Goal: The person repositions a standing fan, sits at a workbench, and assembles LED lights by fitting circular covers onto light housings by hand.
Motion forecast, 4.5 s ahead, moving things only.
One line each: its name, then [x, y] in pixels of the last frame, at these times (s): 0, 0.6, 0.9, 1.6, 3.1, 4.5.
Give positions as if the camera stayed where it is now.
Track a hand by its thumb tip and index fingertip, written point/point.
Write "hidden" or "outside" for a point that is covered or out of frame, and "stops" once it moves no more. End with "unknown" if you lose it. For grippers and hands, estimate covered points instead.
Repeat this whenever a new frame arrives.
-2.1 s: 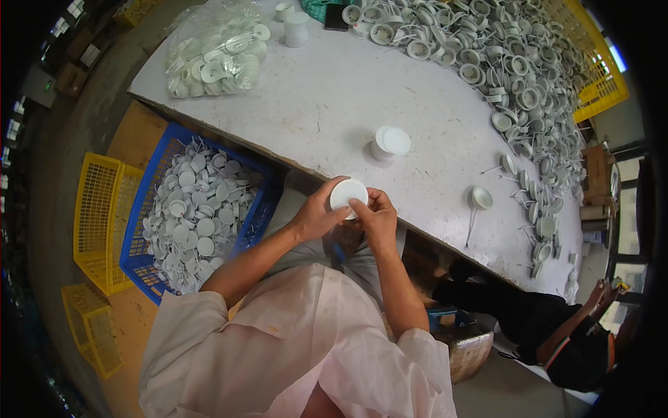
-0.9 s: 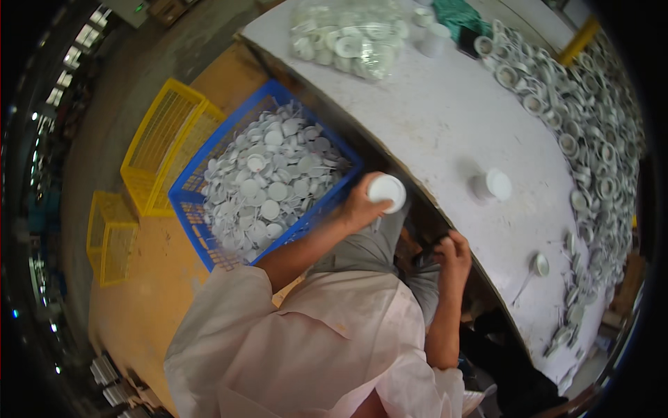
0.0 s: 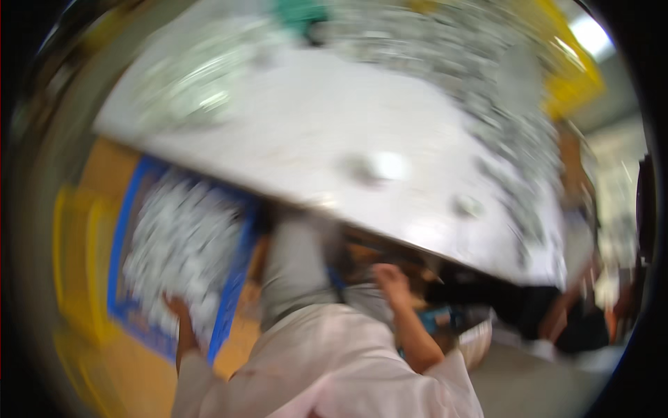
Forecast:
left hand: [172, 292]/[168, 288] [286, 220]/[282, 221] [383, 203]/[376, 201] [439, 364]/[436, 362] outside outside
right hand: [376, 271]/[376, 268] [390, 294]/[391, 290] [414, 326]/[411, 324] outside outside unknown

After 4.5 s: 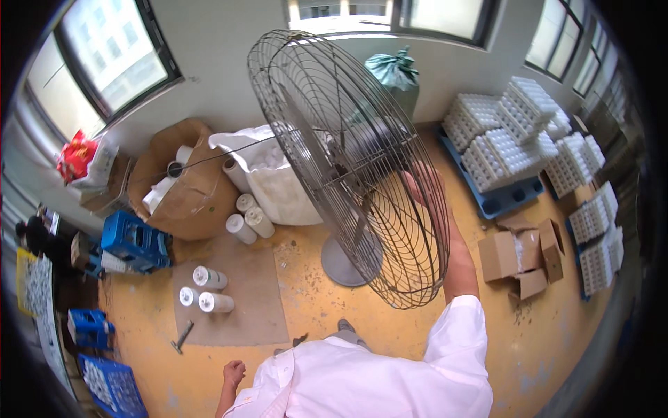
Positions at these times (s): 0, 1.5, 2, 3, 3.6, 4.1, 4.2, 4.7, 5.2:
black standing fan: [350, 172] [352, 169] [355, 163] [372, 159] [367, 155] [376, 147] [376, 147] hidden hidden
left hand: [243, 366]/[242, 363] [277, 401]/[276, 401] [275, 400]/[272, 399] [279, 406]/[276, 406] [269, 391]/[265, 390] [258, 387]/[260, 387] [252, 385]/[254, 385] [209, 399]/[216, 401] [178, 400]/[183, 402]
right hand: [406, 175]/[412, 173] [363, 204]/[356, 203] [365, 209]/[363, 207] [390, 220]/[392, 215] [382, 202]/[385, 196] [354, 235]/[352, 229] [341, 248]/[339, 242] [252, 301]/[254, 295] [144, 327]/[145, 324]

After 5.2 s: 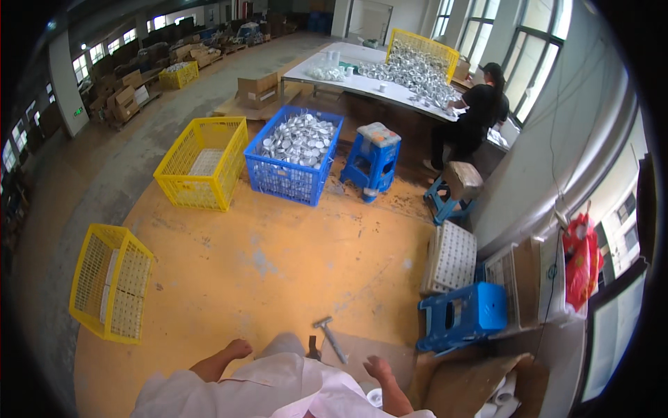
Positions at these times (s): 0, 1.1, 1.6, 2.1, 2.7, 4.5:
white wired LED housing: hidden [413, 100] [413, 100] [413, 100] [413, 100] [372, 119]
left hand: [250, 351]/[246, 352] [315, 172]/[311, 176] [341, 113]/[341, 114] [358, 90]/[359, 88] [354, 90]/[354, 88] [377, 100]/[371, 96]
right hand: [365, 363]/[367, 359] [393, 197]/[394, 199] [383, 142]/[384, 145] [393, 107]/[395, 109] [412, 104]/[415, 105] [385, 88]/[387, 91]

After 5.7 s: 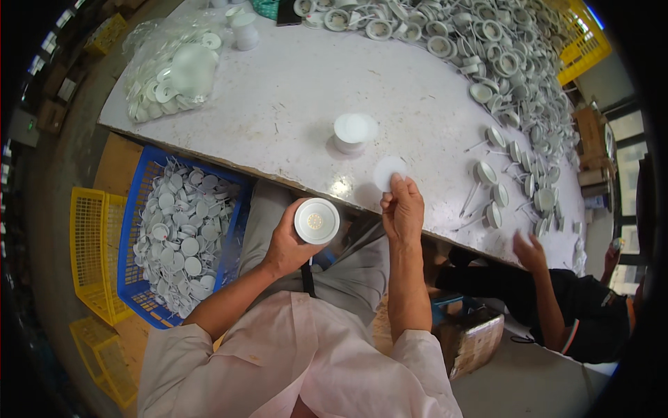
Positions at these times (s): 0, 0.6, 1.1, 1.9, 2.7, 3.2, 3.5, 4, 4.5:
white wired LED housing: hidden [338, 219] [334, 218] [336, 219] [336, 224] [210, 201] hidden hidden hidden
white circular light cover: [390, 173] [390, 211] [370, 223] [335, 219] [330, 223] [210, 200] hidden hidden hidden
right hand: [397, 176]/[396, 176] [395, 213]/[393, 216] [373, 223]/[373, 222] [346, 223]/[347, 212] [334, 227]/[345, 229] [362, 220]/[363, 217] [371, 225]/[371, 228] [361, 228]/[363, 231] [334, 216]/[337, 218]

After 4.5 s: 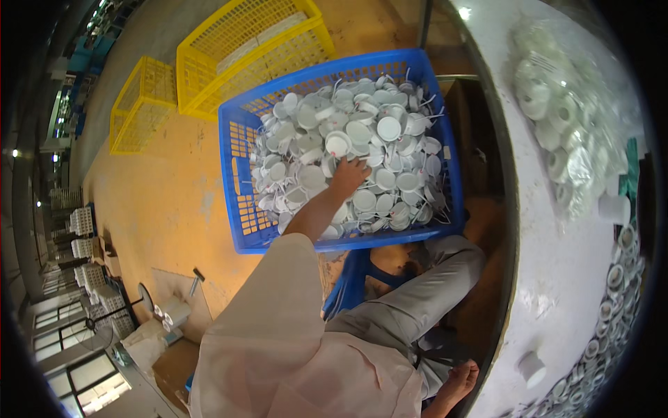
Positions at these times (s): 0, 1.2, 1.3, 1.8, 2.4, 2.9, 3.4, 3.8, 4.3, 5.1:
white wired LED housing: outside outside outside outside outside [475, 391] [475, 374] [472, 371] [478, 386] [476, 386]
white circular light cover: hidden hidden hidden [537, 385] [537, 385] [537, 385] [537, 378] [528, 395] [491, 411] [479, 394]
left hand: [357, 177]/[368, 167] [277, 155]/[285, 136] [283, 157]/[293, 138] [373, 228]/[380, 222] [430, 364]/[439, 361] [457, 396]/[487, 371] [457, 377]/[484, 347] [453, 373]/[480, 345] [461, 378]/[493, 362] [464, 390]/[488, 365]
right hand: [469, 364]/[467, 364] [456, 347]/[457, 344] [452, 355]/[453, 352] outside outside [448, 382]/[451, 385] [536, 373]/[528, 375] [527, 385]/[521, 384] [488, 395]/[487, 394] [470, 377]/[478, 370]

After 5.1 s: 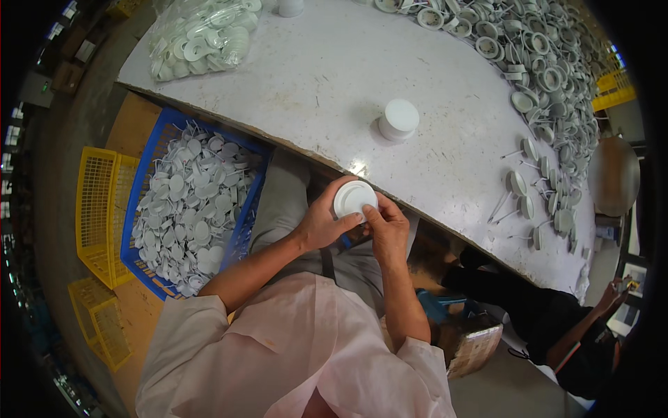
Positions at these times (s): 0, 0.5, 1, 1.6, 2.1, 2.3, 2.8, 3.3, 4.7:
white wired LED housing: [355, 202] [352, 202] [351, 205] [212, 170] hidden hidden hidden hidden hidden
white circular light cover: [358, 201] [352, 201] [351, 205] [212, 170] hidden hidden hidden hidden hidden
white wired LED housing: [536, 238] [536, 238] [536, 238] [536, 238] [536, 238] [534, 238] [438, 207] [371, 186] [352, 195]
white circular light cover: [401, 115] [401, 115] [401, 115] [401, 115] [401, 115] [401, 115] [401, 115] [401, 115] [422, 120]
left hand: [360, 219]/[353, 179] [351, 208]/[351, 179] [347, 207]/[349, 183] [211, 175]/[207, 168] [181, 202]/[172, 193] [222, 195]/[221, 184] [409, 228]/[419, 182] [380, 209]/[374, 163] [364, 212]/[358, 167]
right hand: [366, 206]/[369, 195] [358, 205]/[365, 192] [354, 205]/[367, 212] [427, 218]/[428, 218] [518, 236]/[533, 253] [517, 234]/[536, 247] [405, 217]/[457, 197] [400, 199]/[415, 177] [432, 125]/[429, 136]

